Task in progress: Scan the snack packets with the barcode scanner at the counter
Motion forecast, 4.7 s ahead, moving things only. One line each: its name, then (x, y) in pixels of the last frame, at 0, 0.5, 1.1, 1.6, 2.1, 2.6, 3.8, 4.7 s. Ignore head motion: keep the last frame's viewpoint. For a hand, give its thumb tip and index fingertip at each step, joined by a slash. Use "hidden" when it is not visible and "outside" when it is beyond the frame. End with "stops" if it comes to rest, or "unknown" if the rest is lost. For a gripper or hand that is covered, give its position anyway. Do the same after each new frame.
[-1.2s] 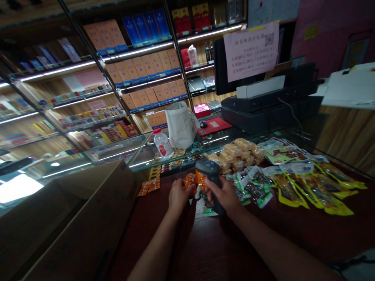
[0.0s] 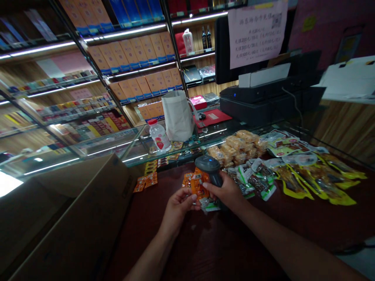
dark gray barcode scanner: (212, 170) (208, 177) (206, 178) (208, 176) (209, 175) (210, 173) (210, 171) (213, 169)
orange snack packet: (193, 186) (180, 176) (179, 174) (162, 179) (145, 196) (144, 197) (135, 203) (135, 203)
orange snack packet: hidden (189, 184) (189, 184) (189, 184) (189, 184) (189, 184) (187, 178) (202, 191)
left hand: (198, 196)/(194, 194) (181, 185)/(179, 183) (180, 184)/(178, 183) (160, 183)/(158, 182) (138, 202)/(139, 199) (143, 200)/(141, 201) (186, 184)/(181, 188) (198, 199)/(196, 200)
right hand: (203, 182)/(209, 179) (202, 184)/(204, 188) (201, 186)/(204, 191) (202, 182)/(206, 191) (203, 181)/(207, 189) (204, 179)/(206, 186) (205, 176)/(207, 181) (206, 182)/(210, 179)

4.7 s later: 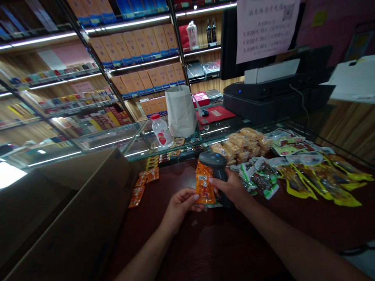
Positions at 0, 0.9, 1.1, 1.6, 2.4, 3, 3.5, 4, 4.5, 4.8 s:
dark gray barcode scanner: (216, 165) (207, 174) (206, 175) (206, 175) (209, 173) (211, 171) (222, 160) (225, 158) (216, 163) (223, 158)
orange snack packet: (204, 187) (182, 174) (181, 174) (180, 172) (152, 193) (151, 190) (149, 192) stops
orange snack packet: hidden hidden hidden hidden hidden hidden (208, 169) (211, 178) (215, 193) (216, 187)
left hand: (200, 195)/(198, 196) (182, 183)/(180, 183) (181, 183)/(179, 183) (180, 183)/(178, 183) (148, 196)/(146, 198) (153, 190)/(152, 190) (195, 174)/(195, 176) unknown
right hand: (208, 179)/(212, 176) (202, 183)/(204, 186) (202, 184)/(202, 186) (202, 183)/(206, 192) (205, 179)/(208, 187) (206, 177)/(208, 183) (216, 163)/(217, 171) (219, 160)/(219, 168) (208, 176)/(212, 170) (214, 169)/(216, 165)

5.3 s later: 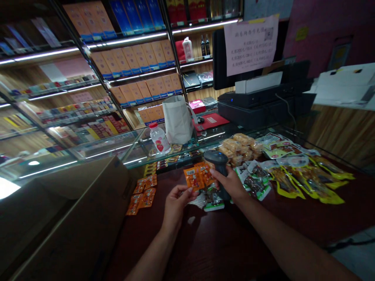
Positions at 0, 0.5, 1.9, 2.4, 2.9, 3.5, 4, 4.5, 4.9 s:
dark gray barcode scanner: (219, 164) (205, 177) (208, 173) (214, 168) (216, 166) (216, 164) (215, 164) (213, 168) (205, 176)
orange snack packet: (193, 179) (181, 176) (159, 178) stops
orange snack packet: hidden hidden hidden (202, 173) (203, 172) (207, 179) (205, 183) (187, 176) (181, 174)
left hand: (195, 189)/(190, 190) (183, 185)/(179, 187) (156, 173)/(156, 175) (170, 178)/(169, 179) (205, 177)/(201, 180) (200, 180)/(196, 182) (202, 193)/(198, 192) (190, 185)/(186, 186) (183, 183)/(181, 184)
right hand: (210, 170)/(213, 172) (199, 184)/(201, 189) (203, 178)/(205, 184) (209, 170)/(210, 179) (210, 168)/(211, 175) (207, 172)/(211, 173) (207, 175)/(211, 174) (206, 172)/(209, 177) (200, 182)/(204, 191)

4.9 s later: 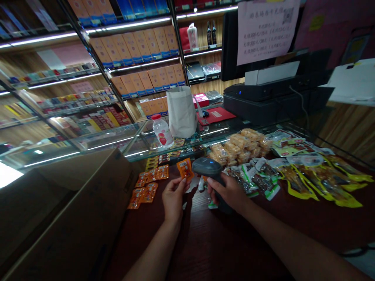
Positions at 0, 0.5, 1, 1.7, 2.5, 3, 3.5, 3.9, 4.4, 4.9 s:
dark gray barcode scanner: (212, 173) (211, 173) (215, 169) (221, 164) (228, 158) (219, 162) (222, 161) (223, 160) (210, 173) (210, 173)
orange snack packet: (185, 169) (184, 168) (152, 170) (156, 173) stops
orange snack packet: hidden hidden hidden (208, 168) (210, 168) (213, 186) (211, 184) (197, 175) (186, 170) (185, 169)
left hand: (187, 179)/(184, 179) (187, 179)/(185, 179) (152, 176)/(149, 176) (155, 173)/(151, 174) (205, 169)/(201, 173) (206, 189)/(200, 191) (209, 195)/(204, 194) (199, 186)/(194, 186) (187, 181)/(184, 180) (187, 180)/(184, 180)
right hand: (206, 178)/(210, 188) (206, 180)/(210, 192) (210, 173)/(212, 184) (216, 165)/(216, 175) (222, 159)/(222, 169) (210, 173)/(215, 169) (213, 173)/(216, 170) (213, 169)/(216, 170) (206, 179)/(209, 189) (206, 179)/(209, 189)

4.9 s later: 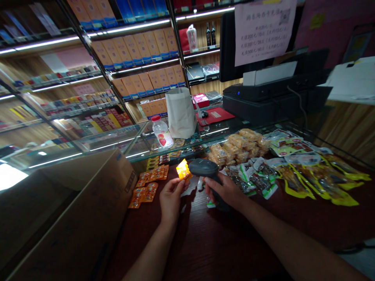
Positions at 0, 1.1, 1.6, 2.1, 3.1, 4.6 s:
dark gray barcode scanner: (208, 173) (213, 169) (223, 159) (225, 152) (226, 170) (225, 177)
orange snack packet: (183, 169) (163, 188) stops
orange snack packet: hidden hidden (205, 166) (205, 164) (190, 174) (210, 197)
left hand: (186, 180)/(184, 180) (161, 196)/(155, 196) (194, 179)/(195, 178) (205, 170)/(200, 174) (194, 182)/(187, 188) (203, 200)/(201, 199)
right hand: (204, 179)/(207, 189) (209, 172)/(211, 183) (221, 159)/(218, 167) (221, 154)/(219, 166) (222, 175)/(225, 183) (219, 195)/(224, 189)

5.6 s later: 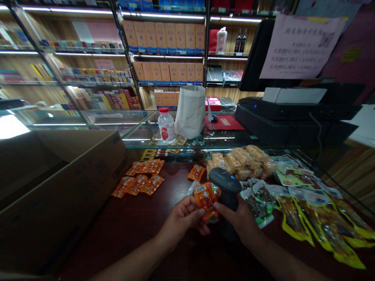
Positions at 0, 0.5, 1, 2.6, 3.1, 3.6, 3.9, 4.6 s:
dark gray barcode scanner: (227, 187) (229, 186) (218, 197) (224, 192) (232, 183) (232, 182) (232, 179) (234, 178)
orange snack packet: (206, 200) (199, 191) (190, 182) (129, 186) stops
orange snack packet: (197, 173) (197, 173) (197, 173) (197, 173) (197, 173) (196, 172) (204, 185) (206, 186)
left hand: (208, 212)/(204, 210) (201, 203)/(194, 206) (191, 193)/(185, 195) (131, 187)/(125, 190) (173, 177)/(173, 179) (197, 170)/(189, 174) (202, 187)/(194, 190) (203, 191)/(199, 192)
right hand: (214, 202)/(219, 195) (216, 198)/(220, 197) (213, 207)/(215, 213) (218, 196)/(220, 206) (226, 188)/(224, 198) (227, 187)/(224, 193) (223, 188)/(224, 187) (224, 187)/(226, 186)

